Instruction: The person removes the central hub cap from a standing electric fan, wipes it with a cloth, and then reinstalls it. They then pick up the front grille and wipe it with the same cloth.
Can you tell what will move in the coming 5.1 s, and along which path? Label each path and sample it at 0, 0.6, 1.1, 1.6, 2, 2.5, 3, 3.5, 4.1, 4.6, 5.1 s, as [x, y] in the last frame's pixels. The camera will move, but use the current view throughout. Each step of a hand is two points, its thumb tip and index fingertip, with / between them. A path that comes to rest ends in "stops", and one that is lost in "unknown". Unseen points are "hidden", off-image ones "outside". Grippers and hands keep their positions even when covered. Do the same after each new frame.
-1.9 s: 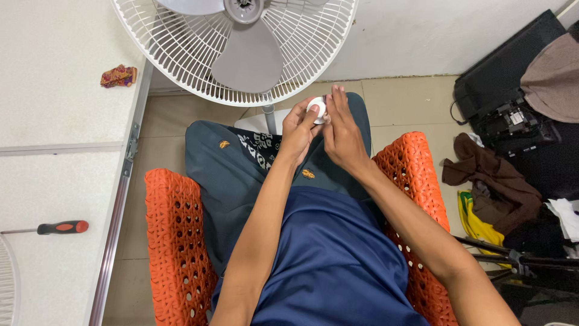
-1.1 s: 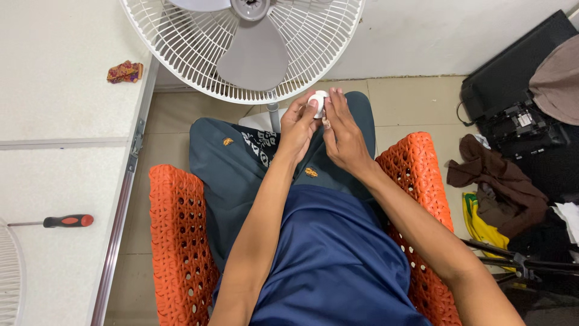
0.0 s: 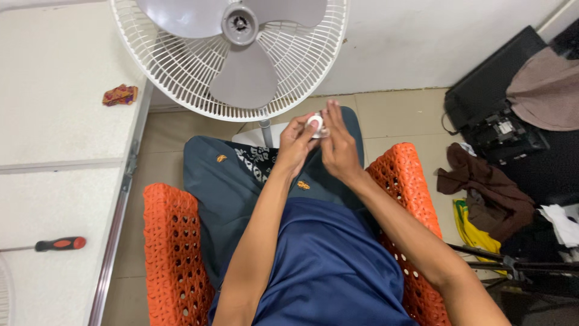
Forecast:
white round fan hub cap: [316, 125] [318, 127] [312, 118] [310, 116] [311, 118] [307, 115] [316, 123] [311, 115] [311, 118] [313, 120] [308, 119]
left hand: [314, 123]/[315, 114] [315, 125]/[317, 116] [310, 118]/[312, 110] [308, 117]/[309, 108] [309, 117]/[308, 111] [305, 117]/[302, 107] [315, 123]/[313, 115] [310, 116]/[311, 105] [307, 117]/[303, 104] [317, 121]/[314, 106] [309, 119]/[304, 109]

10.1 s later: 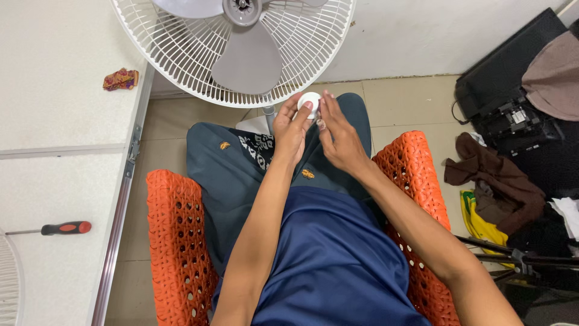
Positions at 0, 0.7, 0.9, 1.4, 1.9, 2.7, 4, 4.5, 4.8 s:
white round fan hub cap: [308, 104] [313, 104] [316, 108] [314, 105] [320, 106] [318, 103] [318, 109] [310, 107] [313, 104]
small patterned wiping cloth: [320, 120] [320, 117] [328, 114] [324, 116] [333, 108] [327, 114] [330, 110] [321, 119] [325, 117]
left hand: [308, 105]/[303, 94] [311, 107]/[308, 92] [316, 113]/[311, 97] [315, 108]/[314, 92] [319, 108]/[319, 95] [317, 107]/[311, 84] [316, 108]/[316, 97] [311, 106]/[309, 95] [309, 101]/[309, 93]
right hand: [327, 124]/[324, 97] [327, 127]/[322, 99] [330, 120]/[329, 93] [330, 122]/[326, 95] [335, 115]/[334, 89] [333, 119]/[329, 91] [333, 117]/[327, 92] [327, 123]/[322, 98] [330, 121]/[327, 95]

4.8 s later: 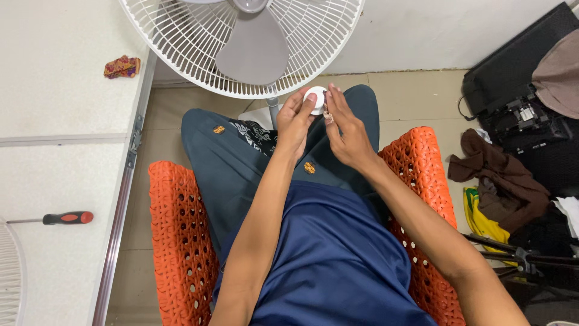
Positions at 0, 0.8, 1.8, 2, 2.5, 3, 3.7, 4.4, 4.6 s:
white round fan hub cap: [315, 100] [325, 108] [320, 106] [313, 104] [319, 106] [315, 99] [315, 102] [319, 105] [313, 96]
small patterned wiping cloth: [327, 113] [338, 107] [334, 106] [323, 117] [331, 110] [326, 113] [331, 113] [333, 109] [320, 120]
left hand: [311, 97]/[311, 89] [322, 106]/[321, 94] [319, 106]/[319, 93] [313, 104]/[309, 91] [322, 107]/[319, 93] [315, 102]/[311, 89] [310, 101]/[311, 93] [318, 110]/[312, 94] [311, 100]/[309, 88]

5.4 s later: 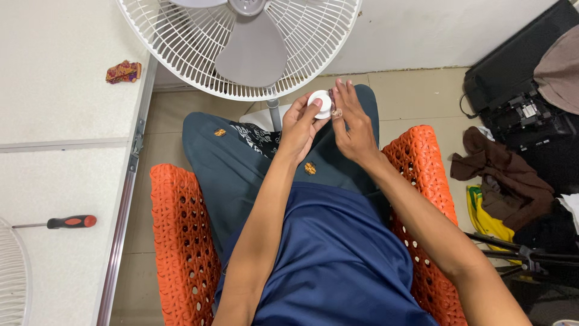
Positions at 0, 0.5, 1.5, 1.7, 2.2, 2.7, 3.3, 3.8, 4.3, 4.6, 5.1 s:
white round fan hub cap: [319, 104] [315, 104] [315, 98] [320, 104] [324, 103] [319, 96] [316, 91] [311, 96] [313, 98] [311, 100] [328, 102]
small patterned wiping cloth: [335, 108] [326, 116] [323, 115] [335, 107] [337, 103] [324, 114] [317, 116] [322, 108] [325, 104] [339, 94] [337, 98]
left hand: [316, 103]/[318, 94] [312, 99]/[314, 90] [314, 97]/[313, 85] [317, 102]/[318, 91] [314, 99]/[328, 100] [311, 98]/[326, 93] [303, 98]/[311, 83] [295, 96]/[311, 91] [299, 99]/[314, 91] [299, 100]/[310, 94] [329, 109]/[330, 89]
right hand: [335, 113]/[333, 88] [332, 117]/[331, 92] [329, 123]/[325, 95] [336, 113]/[334, 87] [338, 107]/[331, 89] [328, 118]/[322, 94] [320, 120]/[313, 95] [327, 125]/[310, 105] [327, 120]/[320, 96] [343, 100]/[338, 91] [341, 104]/[336, 91]

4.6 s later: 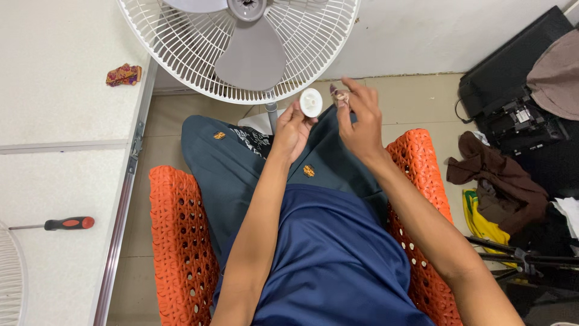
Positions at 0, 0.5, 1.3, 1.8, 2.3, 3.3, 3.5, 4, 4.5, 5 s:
white round fan hub cap: [310, 102] [328, 104] [320, 103] [311, 96] [314, 105] [312, 100] [323, 107] [321, 103] [315, 99] [317, 109]
small patterned wiping cloth: [339, 96] [337, 100] [327, 99] [315, 101] [318, 96] [328, 110] [335, 97] [330, 105] [316, 104] [320, 96]
left hand: [298, 102]/[310, 96] [329, 111]/[329, 92] [318, 105]/[323, 91] [297, 98]/[312, 93] [307, 102]/[322, 101] [301, 102]/[309, 89] [319, 110]/[322, 97] [322, 107]/[322, 93] [302, 101]/[312, 91] [310, 104]/[324, 100]
right hand: [343, 102]/[337, 93] [341, 106]/[336, 93] [333, 117]/[326, 104] [328, 123]/[316, 112] [334, 116]/[321, 107] [336, 110]/[329, 104] [343, 101]/[337, 92] [338, 113]/[329, 99] [326, 125]/[316, 117] [332, 115]/[322, 107]

